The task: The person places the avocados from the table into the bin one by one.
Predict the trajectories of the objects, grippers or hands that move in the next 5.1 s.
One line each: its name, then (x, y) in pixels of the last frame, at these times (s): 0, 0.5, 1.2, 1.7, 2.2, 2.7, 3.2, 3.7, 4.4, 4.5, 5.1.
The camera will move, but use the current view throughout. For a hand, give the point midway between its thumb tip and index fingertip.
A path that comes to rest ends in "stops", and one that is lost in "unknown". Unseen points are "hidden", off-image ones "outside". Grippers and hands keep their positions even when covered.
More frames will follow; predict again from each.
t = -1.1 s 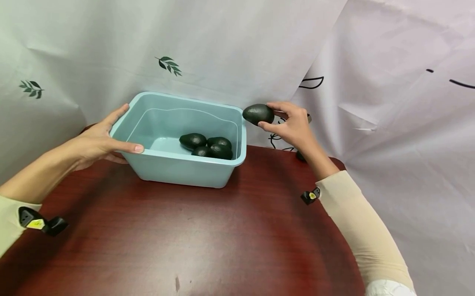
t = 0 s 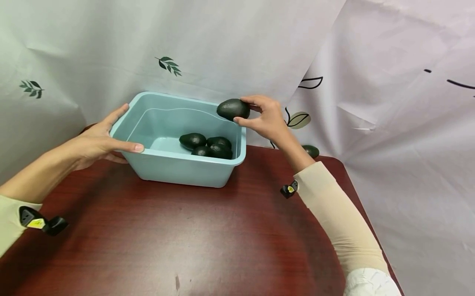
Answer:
dark green avocado: (233, 109) (218, 129) (204, 136) stops
right hand: (234, 109) (229, 108) (239, 113) (251, 118) (264, 121) (283, 125) (298, 133) (305, 139) (307, 143) (307, 144) (308, 147)

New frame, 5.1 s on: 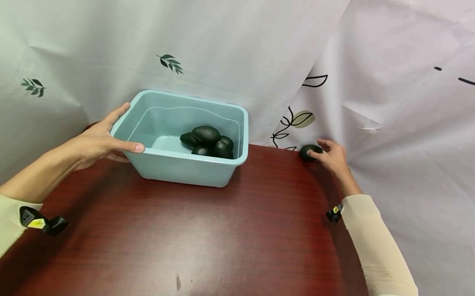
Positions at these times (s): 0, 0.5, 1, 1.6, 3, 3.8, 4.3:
dark green avocado: (311, 152) (312, 152) (307, 153) (305, 155) (291, 133) (272, 117) (257, 110)
right hand: (312, 146) (313, 150) (308, 154) (307, 154) (292, 133) (272, 116) (256, 109)

